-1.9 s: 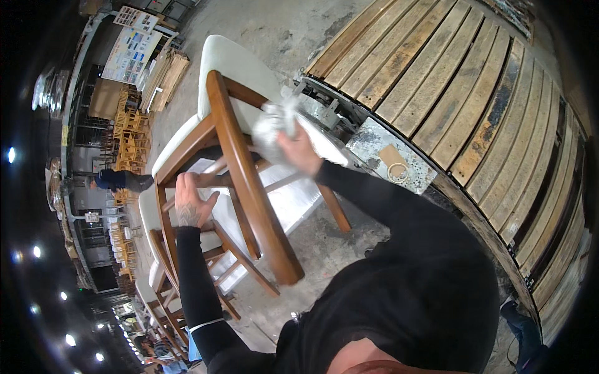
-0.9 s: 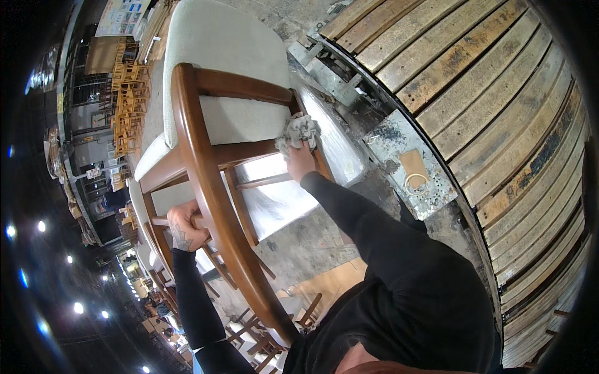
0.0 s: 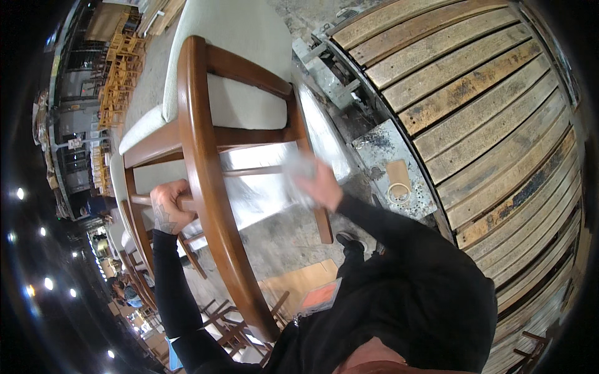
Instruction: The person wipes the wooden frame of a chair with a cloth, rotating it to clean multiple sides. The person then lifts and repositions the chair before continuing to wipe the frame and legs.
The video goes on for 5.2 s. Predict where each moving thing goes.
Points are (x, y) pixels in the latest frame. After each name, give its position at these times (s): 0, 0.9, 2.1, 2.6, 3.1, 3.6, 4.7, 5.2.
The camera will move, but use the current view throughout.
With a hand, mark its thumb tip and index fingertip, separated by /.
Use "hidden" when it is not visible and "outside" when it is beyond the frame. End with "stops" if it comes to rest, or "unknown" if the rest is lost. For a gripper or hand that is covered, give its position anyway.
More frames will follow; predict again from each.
white-grey wiping cloth: (299, 176) (212, 32) (330, 196) (273, 192) (285, 93) (171, 152) (165, 269) (141, 192)
wooden chair with white upholstery: (220, 140) (212, 122) (201, 147) (182, 156) (174, 178) (170, 184) (141, 269) (162, 220)
left hand: (197, 198)/(188, 196) (183, 187)/(180, 175) (190, 128)/(179, 121) (159, 216)/(145, 211) (210, 261)/(197, 250) (201, 255)/(187, 241) (166, 289)/(147, 277) (217, 275)/(212, 271)
right hand: (294, 177)/(298, 158) (221, 58)/(228, 42) (314, 208)/(310, 197) (256, 218)/(269, 161) (306, 99)/(282, 63) (164, 188)/(157, 180) (195, 269)/(183, 271) (170, 213)/(166, 202)

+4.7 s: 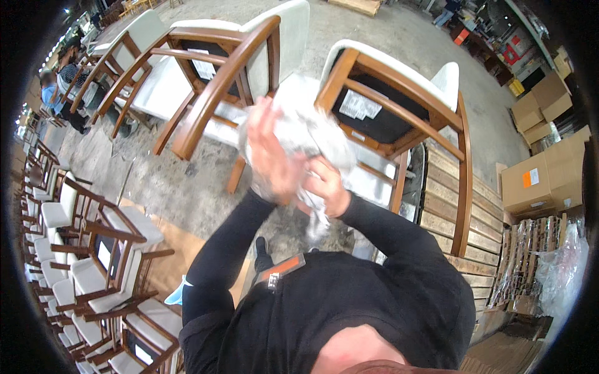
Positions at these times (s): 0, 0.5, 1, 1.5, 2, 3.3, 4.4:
white-grey wiping cloth: (304, 136) (333, 69) (338, 52) (368, 51) (389, 83) (446, 93) (337, 212)
wooden chair with white upholstery: (384, 122) (352, 114) (335, 101) (394, 101) (409, 113) (406, 114) (392, 126)
left hand: (307, 155)/(274, 104) (328, 207)/(323, 197) (321, 194)/(318, 195) (317, 200)/(300, 195) (314, 196)/(297, 191) (294, 161)/(282, 130) (274, 121)/(293, 138)
right hand: (297, 174)/(292, 160) (311, 107)/(324, 101) (332, 50)/(334, 44) (374, 71)/(376, 59) (379, 90)/(382, 87) (449, 81)/(450, 79) (338, 196)/(328, 194)

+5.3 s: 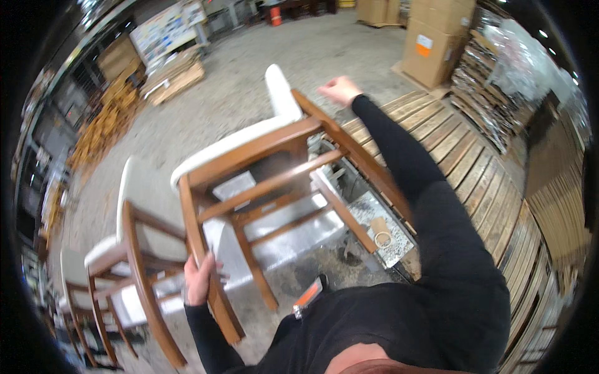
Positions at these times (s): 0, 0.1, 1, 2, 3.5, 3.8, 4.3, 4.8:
white-grey wiping cloth: hidden hidden hidden hidden (205, 273) (170, 256) (157, 245) (298, 124)
wooden chair with white upholstery: (271, 178) (268, 177) (334, 177) (510, 145) hidden (495, 217) stops
wooden chair with white upholstery: (136, 252) (136, 252) (136, 252) (136, 252) (136, 252) (140, 267) (149, 267) (236, 186)
left hand: (208, 258)/(209, 259) (207, 247)/(205, 249) (291, 221)/(272, 224) (452, 147)/(449, 139) (136, 366)/(133, 369) (116, 346)/(115, 345) (129, 365)/(122, 359) (204, 304)/(197, 297)
right hand: (313, 91)/(326, 93) (298, 96)/(311, 105) (400, 122)/(398, 127) (513, 183)/(517, 184) (209, 289)/(198, 275) (164, 242)/(161, 248) (148, 231)/(149, 235) (276, 125)/(281, 127)

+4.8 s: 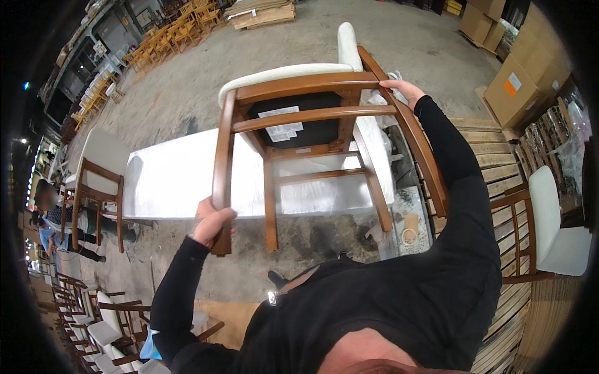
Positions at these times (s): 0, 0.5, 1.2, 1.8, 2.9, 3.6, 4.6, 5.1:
white-grey wiping cloth: (395, 89) (261, 109) (347, 84) (305, 78) (258, 124) (423, 147) (449, 250) (315, 172)
wooden chair with white upholstery: (304, 122) (317, 110) (319, 115) (317, 119) (324, 118) (323, 114) (314, 128) (309, 126)
left hand: (233, 213)/(228, 205) (253, 196)/(245, 190) (262, 197)/(254, 188) (258, 197)/(251, 189) (250, 254)/(227, 188) (258, 220)/(245, 173) (242, 217)/(233, 177) (246, 249)/(233, 255)
right hand: (377, 79)/(377, 84) (251, 137)/(258, 118) (312, 75)/(322, 73) (290, 89)/(288, 72) (254, 146)/(247, 123) (423, 155)/(438, 133) (454, 238)/(440, 232) (314, 181)/(315, 175)

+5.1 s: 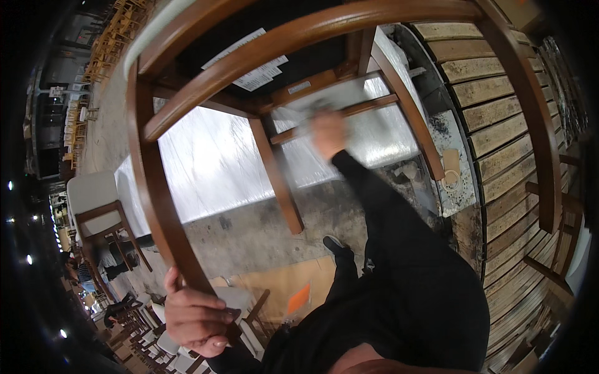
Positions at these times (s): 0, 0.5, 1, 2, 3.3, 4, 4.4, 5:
white-grey wiping cloth: (314, 112) (304, 85) (164, 81) (211, 102) (189, 40) outside (372, 53) (383, 54)
wooden chair with white upholstery: (271, 61) (268, 63) (273, 62) (227, 56) (300, 7) (261, 29) (280, 33) (287, 29)
left hand: (227, 341)/(221, 327) (216, 344)/(220, 342) (209, 340)/(215, 340) (218, 335)/(222, 329) (206, 305)/(216, 305) (215, 318)/(213, 320) (222, 333)/(215, 323) (218, 328)/(210, 321)
right hand: (315, 125)/(314, 116) (290, 99)/(300, 85) (154, 121)/(169, 82) (269, 108)/(218, 76) (174, 107)/(145, 75) (247, 44)/(233, 8) (337, 49)/(368, 42) (351, 56)/(365, 38)

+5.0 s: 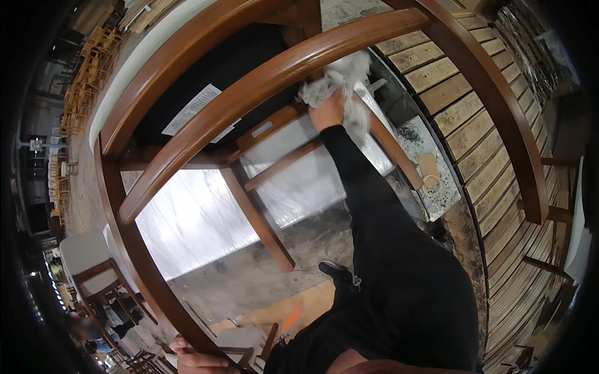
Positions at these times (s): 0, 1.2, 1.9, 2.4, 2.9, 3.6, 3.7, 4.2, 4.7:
white-grey wiping cloth: (339, 86) (270, 118) (254, 137) (223, 133) (144, 123) (232, 141) (220, 134) (267, 28) (258, 40)
wooden chair with white upholstery: (229, 93) (213, 107) (204, 100) (212, 98) (222, 97) (218, 81) (217, 75) (202, 57) (188, 61)
left hand: outside outside outside/(207, 372) outside/(209, 366) outside/(217, 373) (205, 348)/(213, 350) (207, 345)/(210, 345) (207, 350)/(216, 352) (198, 352)/(209, 353)
right hand: (307, 96)/(318, 73) (262, 139)/(265, 130) (253, 148)/(253, 142) (221, 144)/(222, 131) (154, 169)/(144, 139) (210, 149)/(213, 138) (200, 140)/(207, 132) (320, 15)/(288, 6) (297, 16)/(272, 13)

